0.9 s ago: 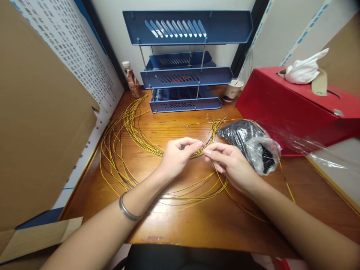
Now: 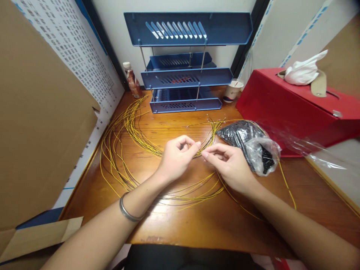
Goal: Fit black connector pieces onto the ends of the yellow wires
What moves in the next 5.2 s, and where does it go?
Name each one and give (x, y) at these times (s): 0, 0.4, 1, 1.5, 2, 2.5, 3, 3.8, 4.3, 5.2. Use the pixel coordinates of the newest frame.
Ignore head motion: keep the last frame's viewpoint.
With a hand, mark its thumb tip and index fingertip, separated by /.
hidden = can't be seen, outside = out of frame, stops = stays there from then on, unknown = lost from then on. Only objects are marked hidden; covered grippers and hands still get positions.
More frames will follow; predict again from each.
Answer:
left hand: (202, 144)/(195, 152) (194, 135)/(190, 151) (196, 152)/(200, 154) (196, 152)/(194, 156) (199, 148)/(195, 156) (200, 144)/(189, 157) (200, 144)/(198, 149) (200, 147)/(197, 154) (201, 144)/(190, 157) (197, 149)/(198, 147)

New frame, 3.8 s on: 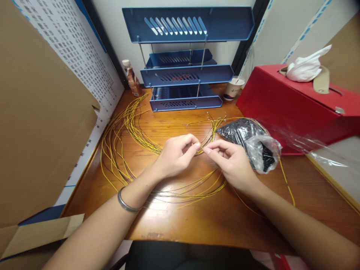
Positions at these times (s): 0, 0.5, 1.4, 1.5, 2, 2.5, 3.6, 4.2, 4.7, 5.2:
left hand: (200, 145)/(197, 152) (201, 141)/(189, 155) (197, 147)/(197, 145) (195, 147)/(197, 146) (199, 148)/(193, 151) (196, 149)/(187, 151) (198, 149)/(199, 146) (198, 148)/(197, 152) (196, 150)/(190, 151) (192, 142)/(194, 139)

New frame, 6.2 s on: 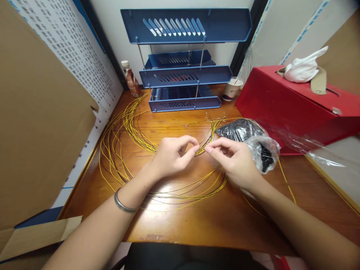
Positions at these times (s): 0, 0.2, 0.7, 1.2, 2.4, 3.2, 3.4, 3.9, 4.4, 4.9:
left hand: (197, 148)/(196, 150) (198, 148)/(195, 152) (198, 146)/(193, 153) (199, 143)/(189, 156) (197, 150)/(195, 153) (194, 141)/(192, 145) (184, 139)/(187, 136) (193, 141)/(194, 136) (199, 140)/(191, 141) (199, 136)/(197, 140)

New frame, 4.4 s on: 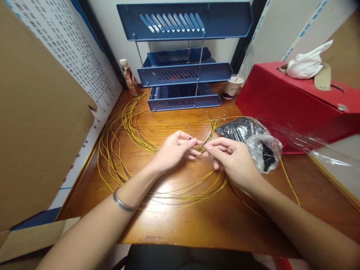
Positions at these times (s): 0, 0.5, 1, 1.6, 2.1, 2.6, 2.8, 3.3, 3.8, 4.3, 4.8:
single yellow wire: (291, 186) (291, 187) (292, 189) (291, 189) (291, 189) (291, 189) (292, 189) (292, 189) (291, 188) (291, 187) (288, 179)
small black connector: hidden (194, 141) (197, 143) (198, 145) (199, 145) (199, 145) (199, 146) (201, 148) (202, 146) (203, 144) (200, 143)
left hand: (199, 139)/(191, 140) (199, 135)/(197, 139) (200, 137)/(194, 143) (203, 139)/(195, 145) (203, 139)/(196, 145) (203, 140)/(196, 145) (204, 140)/(197, 145) (207, 142)/(199, 147) (207, 146)/(201, 148) (204, 149)/(205, 146) (201, 148)/(201, 145)
right hand: (205, 146)/(204, 150) (204, 149)/(204, 152) (207, 149)/(206, 153) (207, 150)/(205, 153) (208, 150)/(205, 153) (207, 151)/(204, 154) (208, 151)/(205, 155) (208, 153)/(206, 157) (207, 151)/(205, 155) (207, 148)/(204, 152) (205, 147)/(207, 149)

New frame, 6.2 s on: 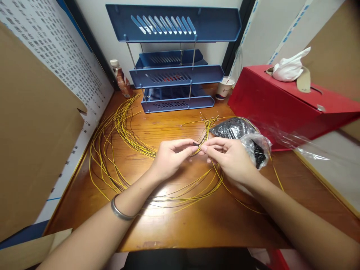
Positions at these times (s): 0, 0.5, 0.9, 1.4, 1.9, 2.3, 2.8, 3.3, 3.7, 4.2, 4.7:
single yellow wire: (278, 178) (278, 177) (278, 178) (279, 178) (277, 177) (276, 177) (273, 176) (272, 175) (273, 176) (271, 176) (270, 174)
right hand: (198, 149)/(200, 151) (199, 148)/(202, 151) (198, 149)/(200, 151) (196, 151)/(200, 152) (198, 151)/(200, 153) (197, 152)/(198, 154) (197, 151)/(198, 155) stops

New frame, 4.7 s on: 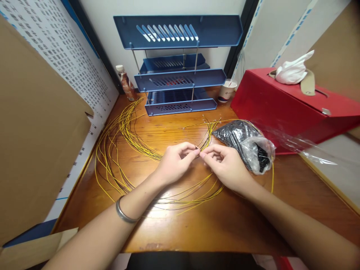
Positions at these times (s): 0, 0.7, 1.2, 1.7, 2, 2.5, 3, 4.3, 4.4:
single yellow wire: (273, 178) (270, 176) (266, 176) (266, 176) (266, 176) (263, 175) (262, 175) (258, 174) (258, 174)
small black connector: (196, 148) (198, 148) (191, 143) (192, 144) (196, 147) (194, 146) (197, 149) stops
left hand: (202, 152)/(200, 155) (202, 152)/(201, 155) (192, 142)/(192, 143) (193, 144)/(193, 147) (197, 150)/(198, 151) (196, 147)/(196, 150) (202, 152)/(200, 158) (198, 149)/(198, 143) (199, 151)/(199, 147)

